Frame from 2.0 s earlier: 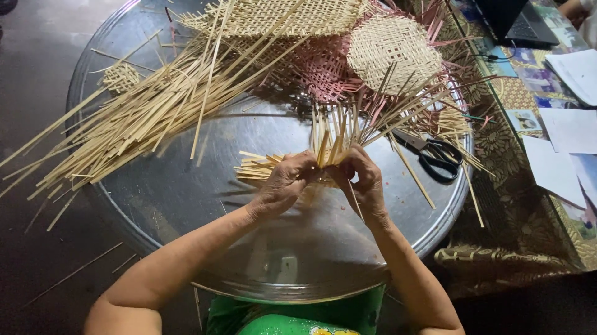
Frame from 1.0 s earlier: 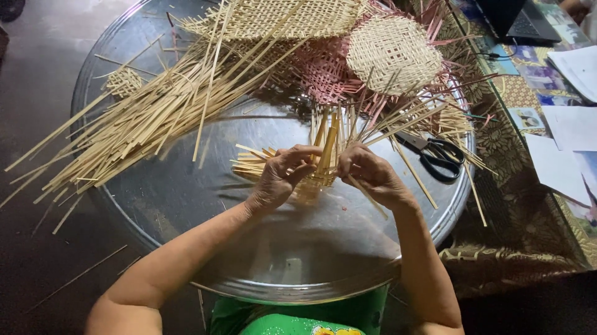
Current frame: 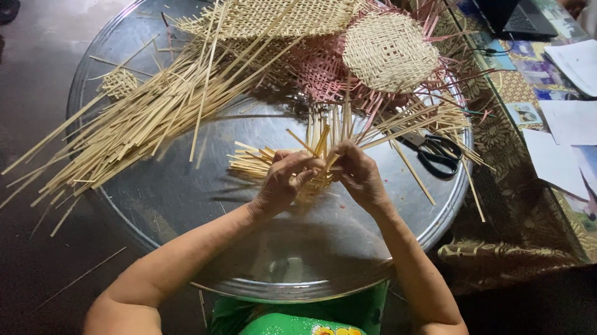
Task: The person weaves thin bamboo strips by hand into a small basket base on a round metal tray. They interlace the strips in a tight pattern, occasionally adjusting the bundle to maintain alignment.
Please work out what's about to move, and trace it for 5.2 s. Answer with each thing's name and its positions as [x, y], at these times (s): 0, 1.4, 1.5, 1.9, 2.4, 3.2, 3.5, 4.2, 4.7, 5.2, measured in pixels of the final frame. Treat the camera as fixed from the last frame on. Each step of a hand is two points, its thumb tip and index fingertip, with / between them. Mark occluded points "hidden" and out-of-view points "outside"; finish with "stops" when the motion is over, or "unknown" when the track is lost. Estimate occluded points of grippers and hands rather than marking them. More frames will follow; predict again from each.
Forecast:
partly woven bamboo basket base: [317, 173] [317, 173] [317, 174] [317, 173] [317, 165] [295, 163] [294, 180] [310, 196] [306, 186] [300, 181]
left hand: [320, 171]/[324, 163] [304, 168]/[306, 163] [308, 169]/[311, 167] [313, 177]/[312, 168] [299, 160]/[298, 135] [292, 150]/[295, 158] [271, 191]/[270, 192] [304, 225]/[301, 226] [292, 202]/[293, 195] [295, 185]/[295, 186]
right hand: [329, 168]/[332, 154] [331, 170]/[348, 138] [324, 173]/[338, 142] [324, 175]/[329, 169] [326, 164]/[333, 173] [361, 169]/[354, 165] [322, 210]/[318, 193] [364, 225]/[352, 211] [327, 214]/[329, 168] [324, 237]/[321, 232]

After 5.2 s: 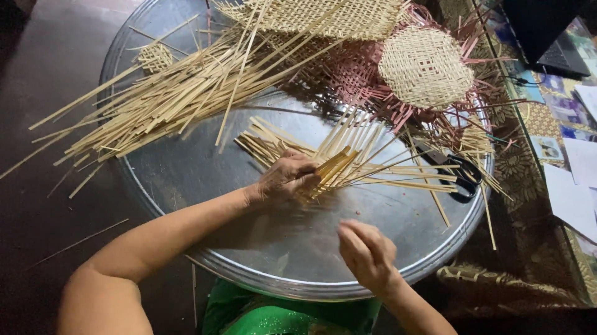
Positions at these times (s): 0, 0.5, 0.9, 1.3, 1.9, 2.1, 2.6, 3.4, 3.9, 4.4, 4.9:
partly woven bamboo basket base: [323, 175] [327, 170] [327, 169] [330, 170] [331, 171] [330, 169] [330, 167] [328, 166] [331, 164] stops
left hand: [319, 178]/[316, 179] [323, 183]/[320, 180] [317, 196]/[318, 177] [315, 197]/[331, 174] [325, 201]/[331, 166] [311, 189]/[329, 170] [321, 196]/[330, 167] [324, 184]/[328, 178] [325, 181]/[325, 175] [332, 178]/[328, 173] [331, 174]/[332, 169]
right hand: [341, 233]/[340, 228] [331, 186]/[338, 187] [330, 185]/[337, 184] [330, 186]/[338, 185] [334, 184]/[341, 184] [334, 183]/[339, 181] [334, 182]/[339, 182] [333, 181]/[337, 179] [331, 176]/[342, 175] [340, 173]/[349, 173] [341, 174]/[351, 175]

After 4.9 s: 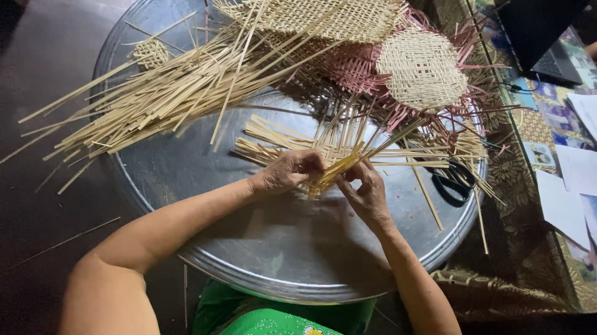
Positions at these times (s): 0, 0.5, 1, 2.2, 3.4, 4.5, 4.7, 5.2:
partly woven bamboo basket base: [328, 167] [332, 166] [341, 160] [348, 153] [359, 161] [332, 164] [331, 165] [339, 170]
left hand: [326, 175]/[327, 170] [326, 171]/[323, 167] [305, 179]/[303, 155] [347, 171]/[344, 141] [351, 177]/[356, 160] [322, 161]/[315, 165] [319, 158]/[311, 161] [315, 152]/[302, 130]
right hand: [335, 176]/[346, 177] [335, 177]/[342, 173] [360, 163]/[363, 156] [371, 163]/[367, 162] [382, 161]/[387, 152] [361, 176]/[342, 173] [362, 174]/[346, 173] [392, 173]/[375, 169]

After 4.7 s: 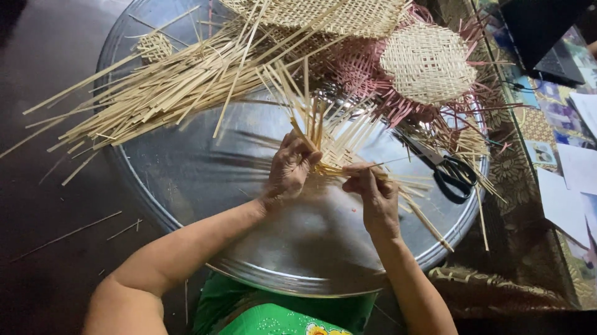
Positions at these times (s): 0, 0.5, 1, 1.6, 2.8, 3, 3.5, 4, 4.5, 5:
partly woven bamboo basket base: [333, 159] [342, 165] [341, 166] [343, 169] [338, 170] [338, 169] [332, 171] [328, 168] [340, 162] [339, 155]
left hand: [322, 152]/[313, 156] [318, 146]/[305, 124] [330, 156]/[327, 141] [346, 154]/[343, 153] [335, 169]/[334, 165] [334, 164]/[333, 146] [323, 161]/[317, 156] [309, 196]/[305, 193] [332, 178]/[327, 184] [340, 171]/[340, 158]
right hand: [365, 168]/[348, 168] [394, 168]/[377, 164] [434, 206]/[471, 185] [346, 164]/[352, 164] [345, 174]/[348, 170] [343, 170]/[347, 170] [333, 172]/[340, 175] [324, 168]/[332, 173] [347, 175]/[356, 179] [341, 162]/[346, 152]

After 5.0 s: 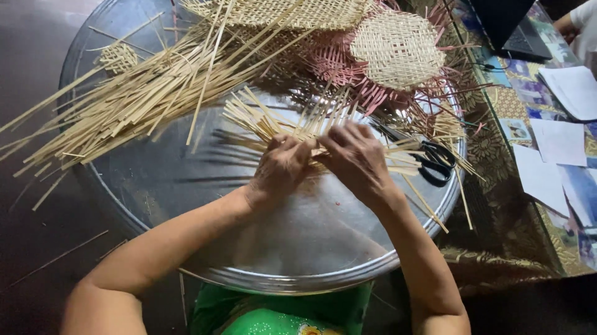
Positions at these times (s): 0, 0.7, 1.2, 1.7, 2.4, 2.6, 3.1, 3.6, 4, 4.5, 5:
partly woven bamboo basket base: [315, 149] [293, 160] [287, 158] [277, 155] [274, 159] [274, 160] [273, 157] [270, 156] [284, 155] [293, 154] [290, 156]
left hand: [318, 164]/[316, 151] [290, 155]/[280, 164] [282, 145]/[281, 150] [273, 147]/[268, 144] [273, 153]/[265, 154] [275, 151]/[267, 157] [264, 153]/[265, 149] [261, 150]/[260, 151] [277, 162]/[271, 165] [285, 173]/[283, 171] [277, 172]/[270, 171]
right hand: [318, 156]/[321, 145] [304, 167]/[306, 164] [287, 185]/[306, 148] [282, 169]/[287, 151] [284, 165]/[285, 155] [285, 166]/[284, 158] [304, 180]/[307, 169] [327, 159]/[338, 147] [323, 153]/[334, 145] [329, 159]/[335, 140] [303, 193]/[301, 186]

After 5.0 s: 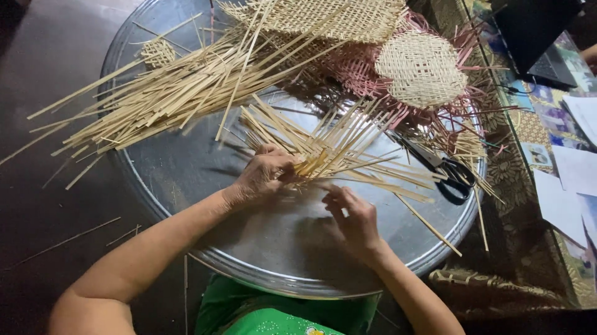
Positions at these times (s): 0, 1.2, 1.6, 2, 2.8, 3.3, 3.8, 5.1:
partly woven bamboo basket base: [313, 163] [314, 161] [316, 164] [316, 164] [306, 119] [320, 134] [333, 161] [325, 162]
left hand: [299, 177]/[293, 175] [307, 175]/[303, 173] [309, 177]/[305, 174] [312, 174]/[307, 172] [263, 118]/[262, 122] [278, 122]/[280, 120] [285, 178]/[274, 188] [324, 162]/[310, 167]
right hand: [323, 200]/[322, 193] [315, 175]/[322, 175] [320, 178]/[323, 182] [323, 178]/[324, 181] [363, 181]/[373, 161] [382, 166]/[378, 138] [361, 165]/[373, 160] [340, 166]/[346, 161]

